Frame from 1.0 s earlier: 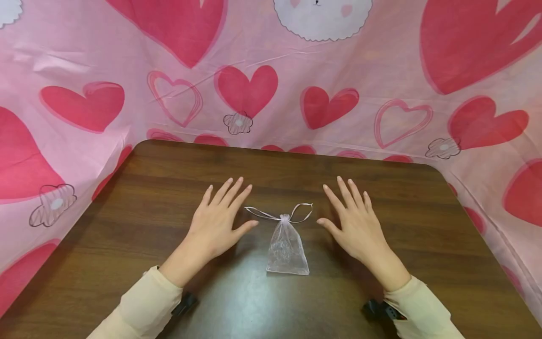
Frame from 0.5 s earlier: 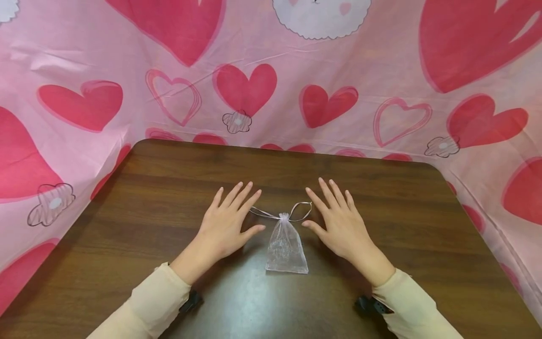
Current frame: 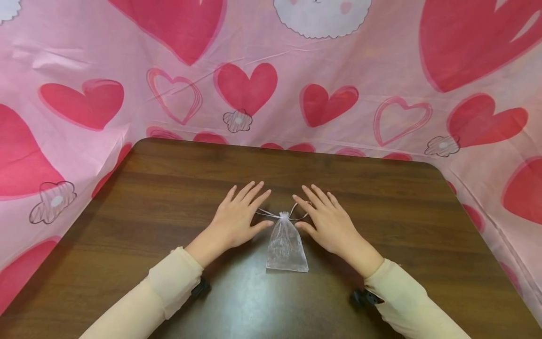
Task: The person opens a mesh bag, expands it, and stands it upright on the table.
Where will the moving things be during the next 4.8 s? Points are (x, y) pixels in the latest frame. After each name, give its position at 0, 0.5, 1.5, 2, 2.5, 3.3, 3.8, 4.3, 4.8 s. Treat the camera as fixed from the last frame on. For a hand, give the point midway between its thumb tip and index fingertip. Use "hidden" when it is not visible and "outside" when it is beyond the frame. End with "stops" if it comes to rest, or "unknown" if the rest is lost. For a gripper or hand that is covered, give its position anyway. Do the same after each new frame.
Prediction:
sheer pale pink mesh drawstring bag: (286, 246) (286, 246) (276, 247) (287, 241) (292, 239) (288, 240) (292, 239) (292, 236) (292, 234)
right hand: (295, 212) (292, 213) (290, 219) (294, 212) (296, 214) (297, 217) (300, 217) (304, 215) (307, 215)

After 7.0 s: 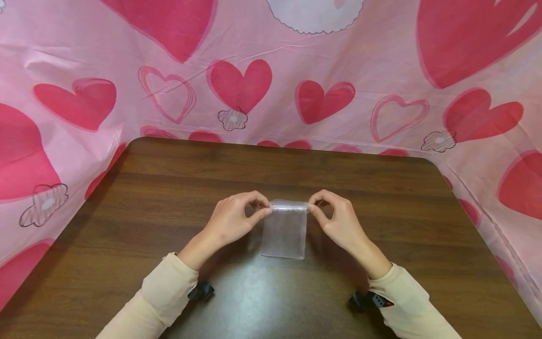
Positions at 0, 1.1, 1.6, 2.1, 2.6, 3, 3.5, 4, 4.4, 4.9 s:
sheer pale pink mesh drawstring bag: (285, 231) (285, 228) (287, 224) (288, 222) (284, 214) (284, 207) (285, 206) (291, 197) (287, 193) (294, 205)

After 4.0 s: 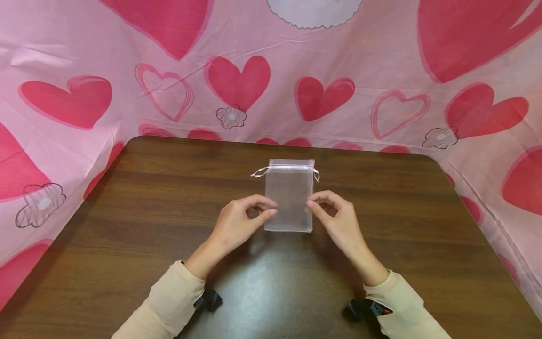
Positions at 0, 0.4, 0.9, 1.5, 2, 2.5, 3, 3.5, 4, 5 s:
sheer pale pink mesh drawstring bag: (290, 196) (286, 191) (293, 204) (296, 203) (300, 207) (300, 207) (291, 204) (289, 206) (289, 215) (279, 200)
left hand: (275, 211) (272, 205) (270, 203) (275, 208) (282, 213) (289, 210) (283, 201) (281, 201) (281, 201) (274, 197)
right hand: (308, 204) (302, 211) (309, 205) (313, 199) (314, 201) (315, 201) (323, 195) (306, 198) (299, 202) (295, 198)

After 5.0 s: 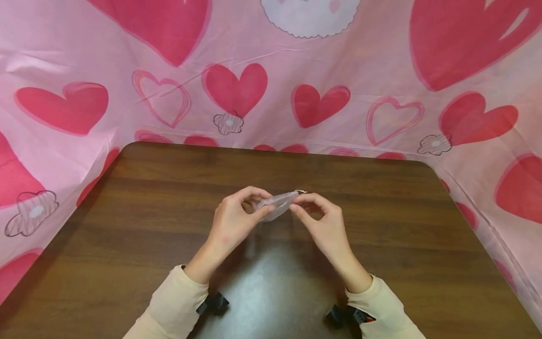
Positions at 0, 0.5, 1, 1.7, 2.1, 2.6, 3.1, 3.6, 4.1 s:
sheer pale pink mesh drawstring bag: (276, 206) (281, 199) (282, 211) (285, 213) (280, 217) (279, 219) (284, 213) (281, 218) (276, 213)
left hand: (271, 204) (282, 213) (280, 210) (280, 214) (277, 207) (277, 210) (278, 210) (281, 209) (276, 208)
right hand: (293, 204) (286, 211) (287, 211) (291, 209) (287, 212) (286, 212) (291, 211) (286, 212) (285, 212)

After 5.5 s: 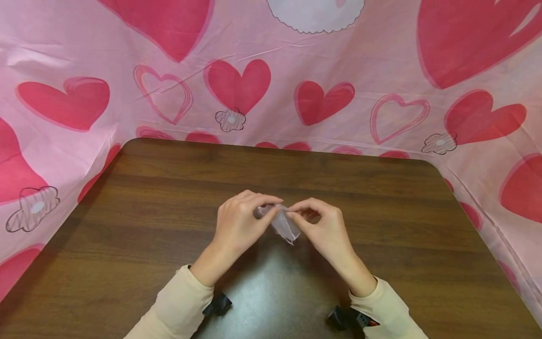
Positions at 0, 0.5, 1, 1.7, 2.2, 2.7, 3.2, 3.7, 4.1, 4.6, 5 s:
sheer pale pink mesh drawstring bag: (282, 221) (280, 217) (282, 215) (282, 222) (279, 219) (280, 220) (281, 228) (276, 215) (285, 214) (287, 211) (281, 222)
left hand: (280, 206) (276, 202) (272, 208) (282, 211) (278, 210) (277, 212) (281, 215) (268, 205) (276, 208) (276, 206) (280, 208)
right hand: (289, 215) (288, 216) (288, 219) (290, 216) (289, 218) (289, 218) (289, 216) (286, 213) (293, 207) (300, 206) (291, 212)

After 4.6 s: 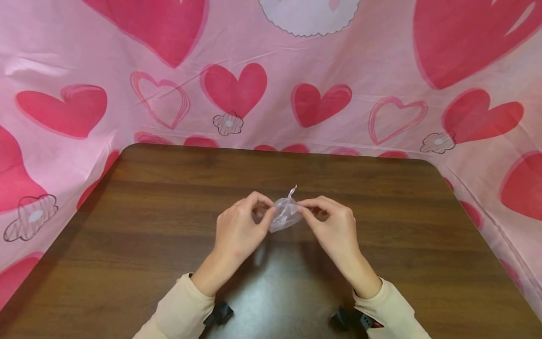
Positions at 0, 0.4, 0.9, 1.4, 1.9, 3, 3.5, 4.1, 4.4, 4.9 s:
sheer pale pink mesh drawstring bag: (285, 215) (279, 225) (281, 225) (284, 223) (280, 224) (277, 224) (282, 220) (283, 223) (285, 227) (280, 224)
right hand: (298, 209) (289, 215) (291, 218) (297, 216) (289, 216) (288, 221) (294, 215) (293, 215) (292, 216) (290, 220)

